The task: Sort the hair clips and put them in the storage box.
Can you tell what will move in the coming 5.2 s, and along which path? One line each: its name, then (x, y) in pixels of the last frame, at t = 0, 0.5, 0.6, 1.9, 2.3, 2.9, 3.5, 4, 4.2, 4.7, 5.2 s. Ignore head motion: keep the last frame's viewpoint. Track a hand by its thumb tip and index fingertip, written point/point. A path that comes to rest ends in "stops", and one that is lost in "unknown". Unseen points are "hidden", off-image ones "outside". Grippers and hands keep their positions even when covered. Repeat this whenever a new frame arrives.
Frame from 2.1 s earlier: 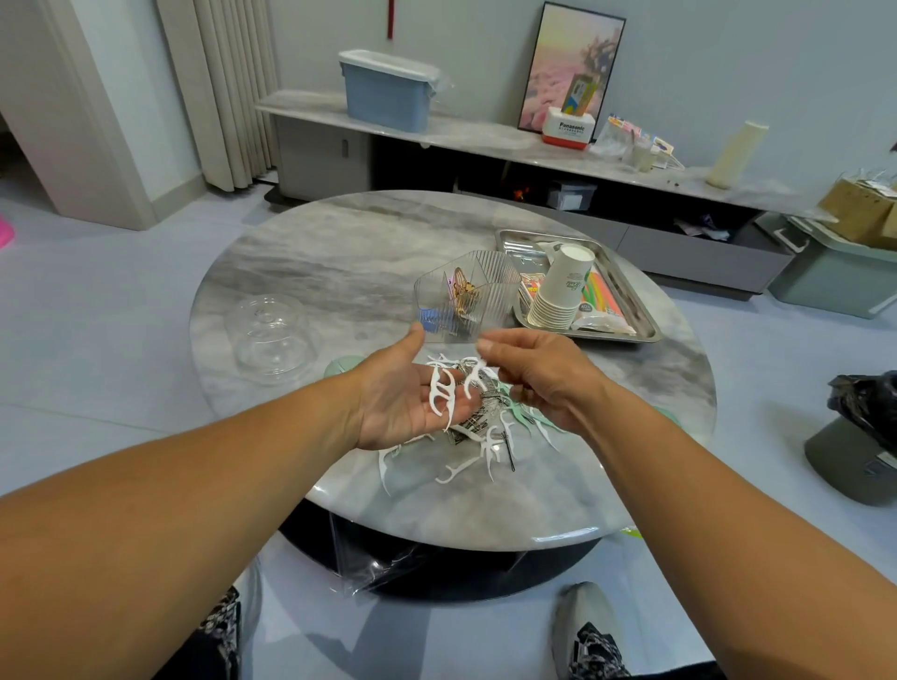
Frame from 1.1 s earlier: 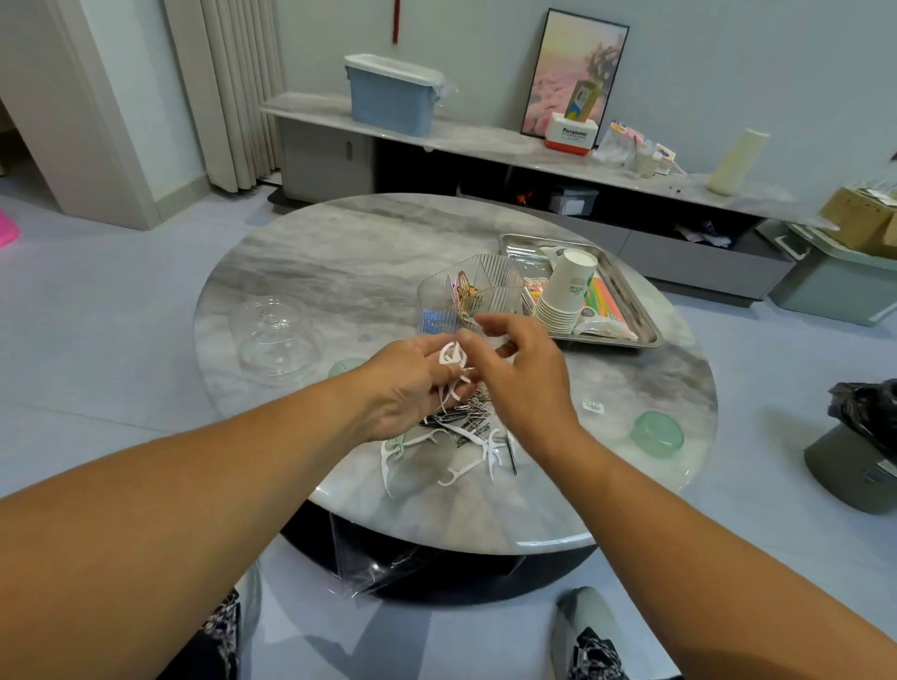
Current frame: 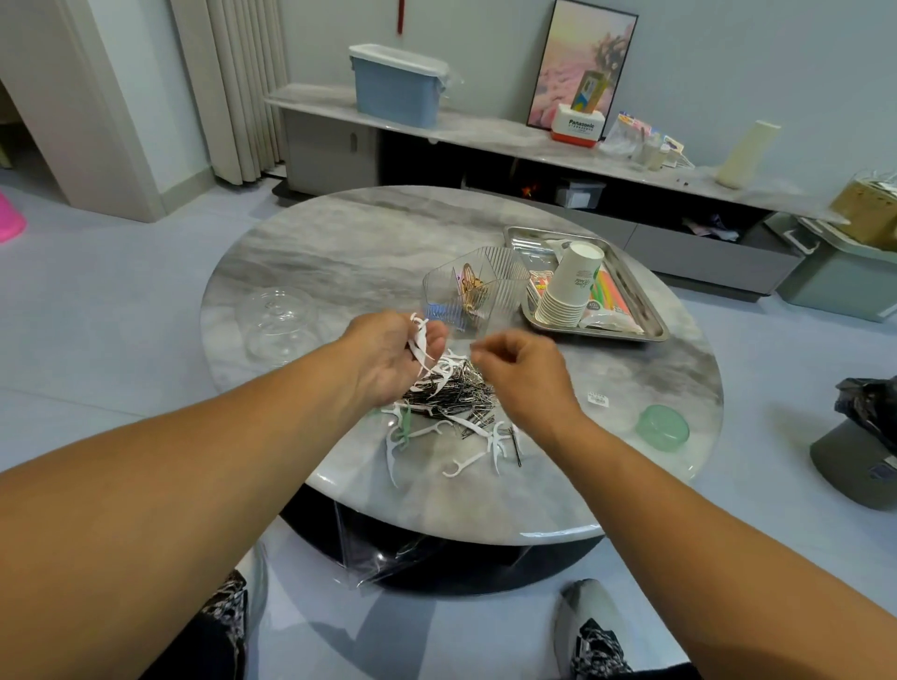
bunch of white and green floss picks: (419, 342) (405, 378) (386, 389) (360, 450) (367, 442) (370, 437) (355, 439) (358, 436) (360, 437) stops
left hand: (422, 333)/(436, 322) (395, 332)/(420, 348) (372, 337)/(404, 358) (334, 406)/(367, 411) (322, 402)/(367, 402) (315, 405)/(366, 397) (299, 412)/(342, 397) (302, 410)/(346, 396) (301, 412)/(348, 400) (309, 408)/(357, 398) (319, 409)/(368, 400)
right hand: (470, 353)/(468, 353) (387, 437)/(406, 423) (404, 432)/(414, 436) (401, 454)/(444, 448) (433, 442)/(434, 429) (400, 397)/(400, 404) (395, 430)/(405, 431) (398, 408)/(394, 413) (411, 413)/(416, 410) (406, 397)/(403, 392) (432, 449)/(447, 444)

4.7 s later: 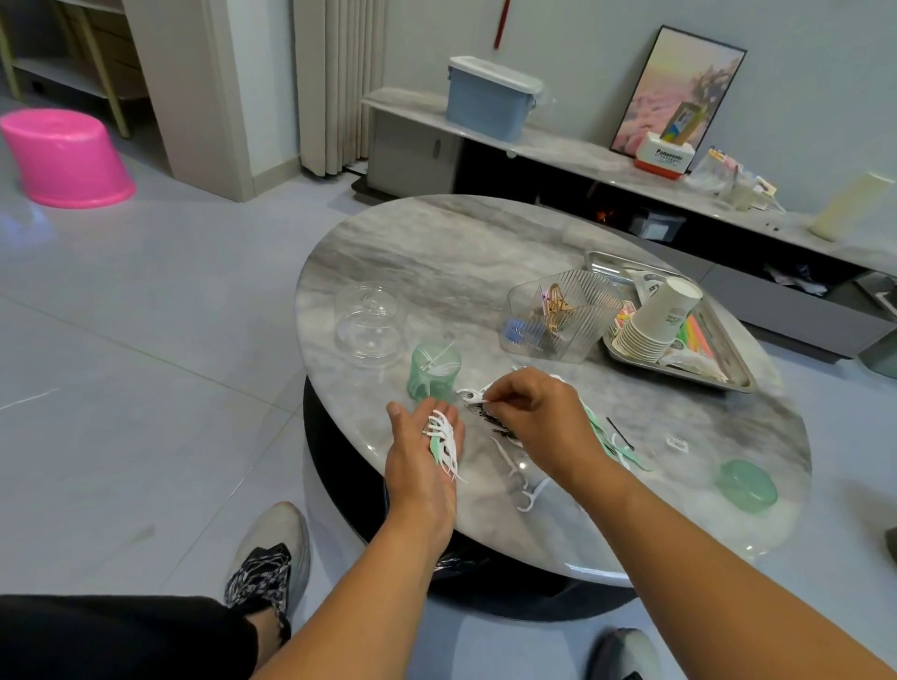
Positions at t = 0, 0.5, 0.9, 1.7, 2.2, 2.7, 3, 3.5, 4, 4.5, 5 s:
bunch of white and green floss picks: (443, 442) (444, 443) (448, 445) (477, 453) (485, 450) (508, 432) (508, 421) (520, 409) (521, 423) (522, 436) (530, 391)
left hand: (396, 404)/(437, 401) (405, 407)/(448, 406) (414, 404)/(450, 407) (478, 420)/(485, 412) (452, 405)/(490, 406) (491, 412)/(508, 396) (495, 404)/(509, 392) (504, 394)/(516, 394) (518, 365)/(534, 361) (517, 395)/(528, 376) (492, 355)/(476, 333)
right hand: (489, 409)/(488, 404) (507, 465)/(523, 463) (507, 434)/(499, 438) (544, 495)/(535, 483) (514, 421)/(512, 423) (535, 409)/(521, 441) (521, 417)/(500, 442) (519, 408)/(495, 418) (518, 398)/(487, 413) (528, 408)/(503, 406) (537, 384)/(542, 401)

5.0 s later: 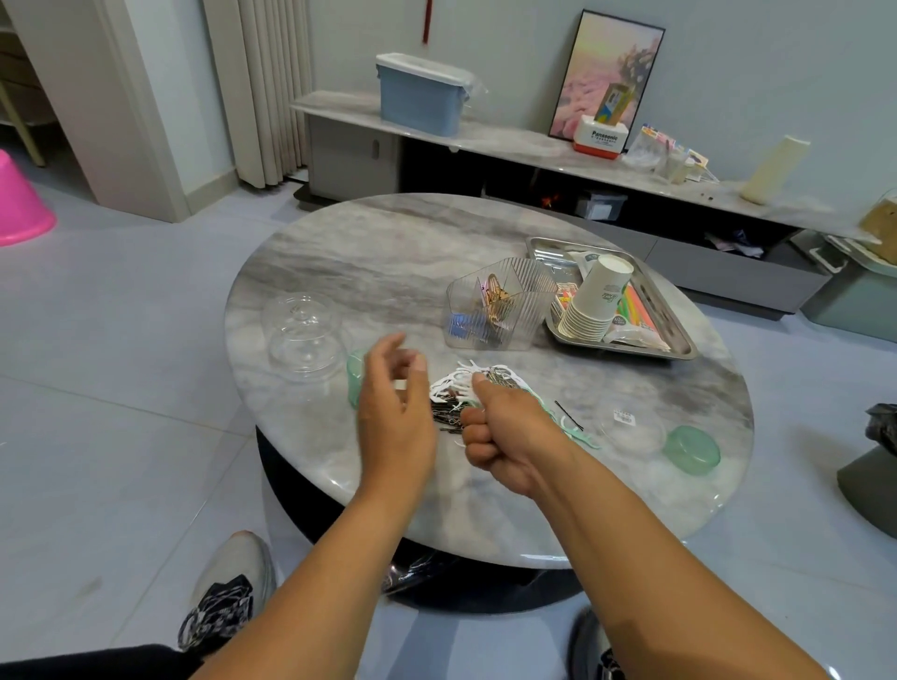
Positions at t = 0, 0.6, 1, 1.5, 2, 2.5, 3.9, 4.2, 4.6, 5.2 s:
small green translucent cup: (356, 380) (389, 369) (397, 376) (398, 382) (404, 387) (381, 377) (387, 378) (384, 379) (390, 379) (392, 379)
bunch of white and green floss picks: (467, 386) (477, 375) (462, 355) (412, 381) (412, 386) (408, 371) (404, 382) (405, 381) (417, 374) (407, 375)
left hand: (421, 355)/(404, 334) (397, 398)/(377, 340) (418, 398)/(379, 353) (426, 402)/(387, 360) (416, 415)/(396, 357) (387, 412)/(378, 346) (406, 402)/(373, 345) (413, 398)/(370, 348) stops
right hand: (474, 378)/(478, 395) (484, 367)/(490, 383) (467, 344)/(475, 378) (421, 364)/(433, 355) (424, 359)/(424, 353) (407, 365)/(432, 369) (404, 356)/(407, 342) (399, 350)/(417, 317) (402, 379)/(412, 354) (434, 348)/(435, 341)

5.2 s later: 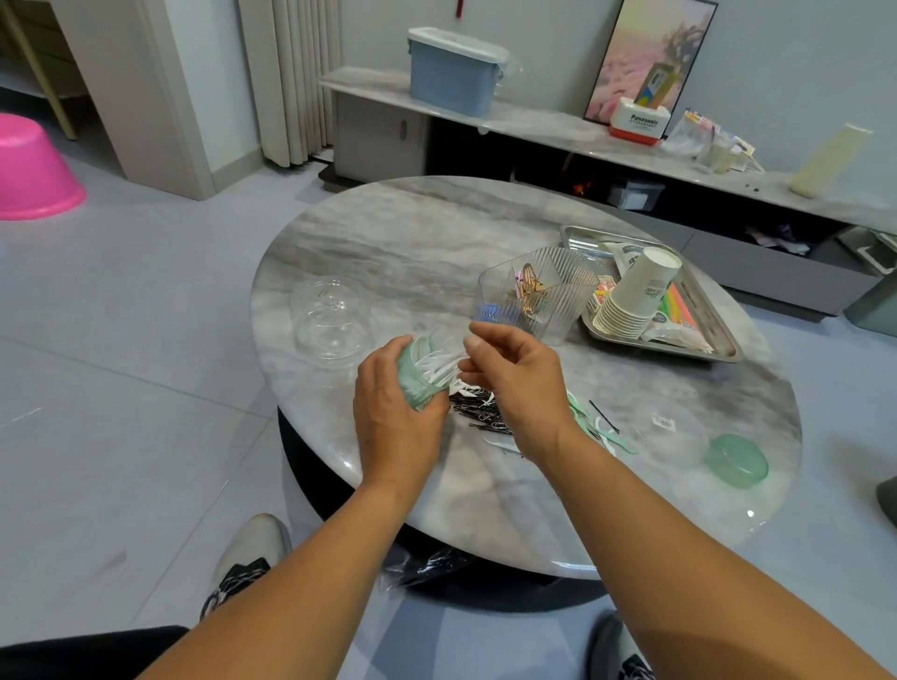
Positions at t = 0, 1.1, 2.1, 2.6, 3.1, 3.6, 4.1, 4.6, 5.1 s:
small green translucent cup: (423, 372) (418, 371) (385, 371) stops
bunch of white and green floss picks: (437, 367) (425, 368) (387, 356) stops
bunch of white floss picks: hidden hidden (500, 371) (497, 352) (521, 362) (541, 369) (531, 401) (524, 414) (506, 433)
left hand: (441, 390)/(407, 338) (443, 385)/(398, 343) (499, 387)/(475, 374) (503, 351)/(491, 351) (524, 397)/(531, 373) (516, 346)/(554, 365) (528, 391)/(554, 388) (515, 419)/(536, 427) (499, 419)/(517, 422)
right hand: (469, 341)/(469, 333) (459, 335)/(455, 296) (540, 387)/(550, 379) (564, 380)/(573, 368) (566, 363)/(570, 365) (554, 356)/(554, 363) (562, 373)/(548, 391) (521, 455)/(514, 445) (535, 459)/(581, 440)

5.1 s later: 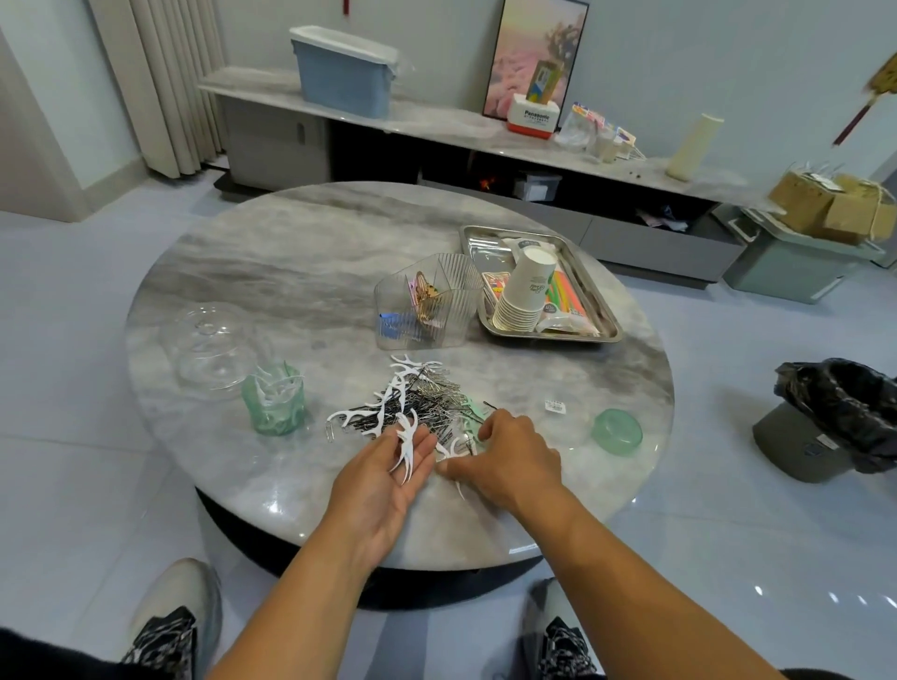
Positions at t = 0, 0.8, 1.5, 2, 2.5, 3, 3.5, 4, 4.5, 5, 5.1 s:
bunch of white floss picks: (406, 442) (403, 442) (419, 450) (412, 442) (395, 422) (362, 436) (370, 435) (357, 434) (346, 431) (365, 423) (368, 407)
left hand: (398, 430)/(417, 429) (380, 426)/(413, 429) (414, 441)/(432, 443) (412, 440)/(427, 436) (403, 423)/(420, 420) (358, 425)/(371, 422) (344, 406)/(383, 422) (355, 427)/(370, 422) (322, 416)/(354, 416) (337, 401)/(377, 401) (346, 391)/(381, 396)
right hand: (436, 462)/(479, 436) (459, 425)/(474, 427) (451, 418)/(460, 423) (453, 387)/(439, 398) (415, 411)/(414, 432) (419, 471)/(431, 459) (435, 413)/(435, 407) (391, 400)/(419, 412) (396, 372)/(403, 382) (389, 391)/(386, 383) (384, 428)/(379, 421)

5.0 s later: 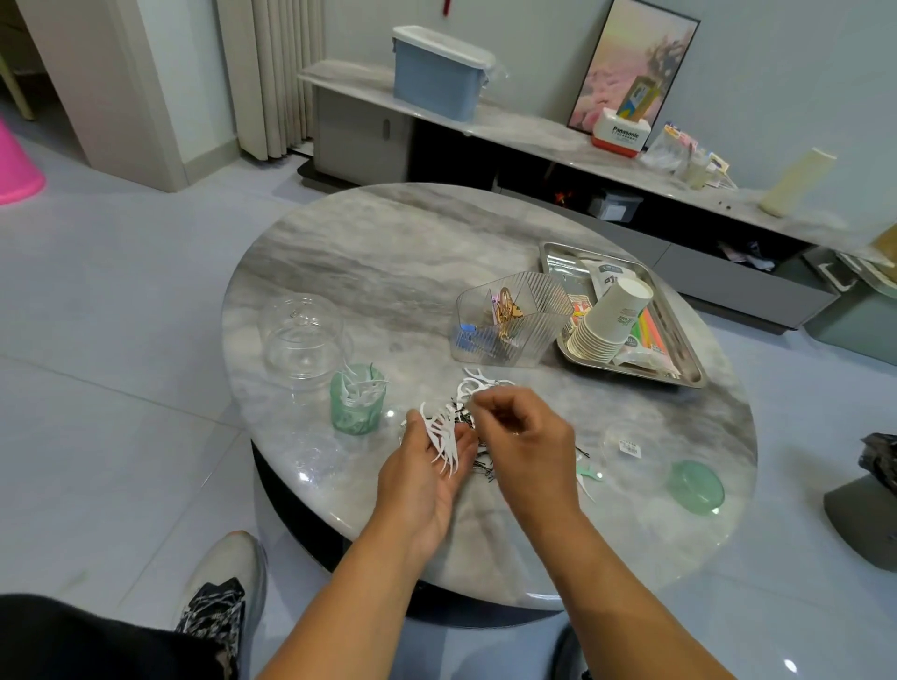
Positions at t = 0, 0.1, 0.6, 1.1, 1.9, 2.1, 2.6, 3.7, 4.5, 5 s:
bunch of white floss picks: (442, 437) (447, 423) (440, 420) (420, 424) (426, 417) (423, 413) (417, 411) (420, 418) stops
left hand: (418, 411)/(455, 417) (429, 403)/(462, 413) (450, 426)/(468, 427) (446, 427)/(448, 421) (405, 396)/(442, 402) (430, 407)/(448, 406) (432, 414)/(443, 405) (393, 402)/(427, 395) (402, 402)/(433, 403) (403, 402)/(436, 404)
right hand: (474, 412)/(474, 403) (464, 448)/(462, 441) (459, 470)/(450, 454) (475, 410)/(485, 400) (467, 381)/(477, 390) (449, 393)/(455, 402) (451, 396)/(471, 392) (443, 408)/(456, 419) (483, 406)/(489, 396) (483, 401)/(494, 407)

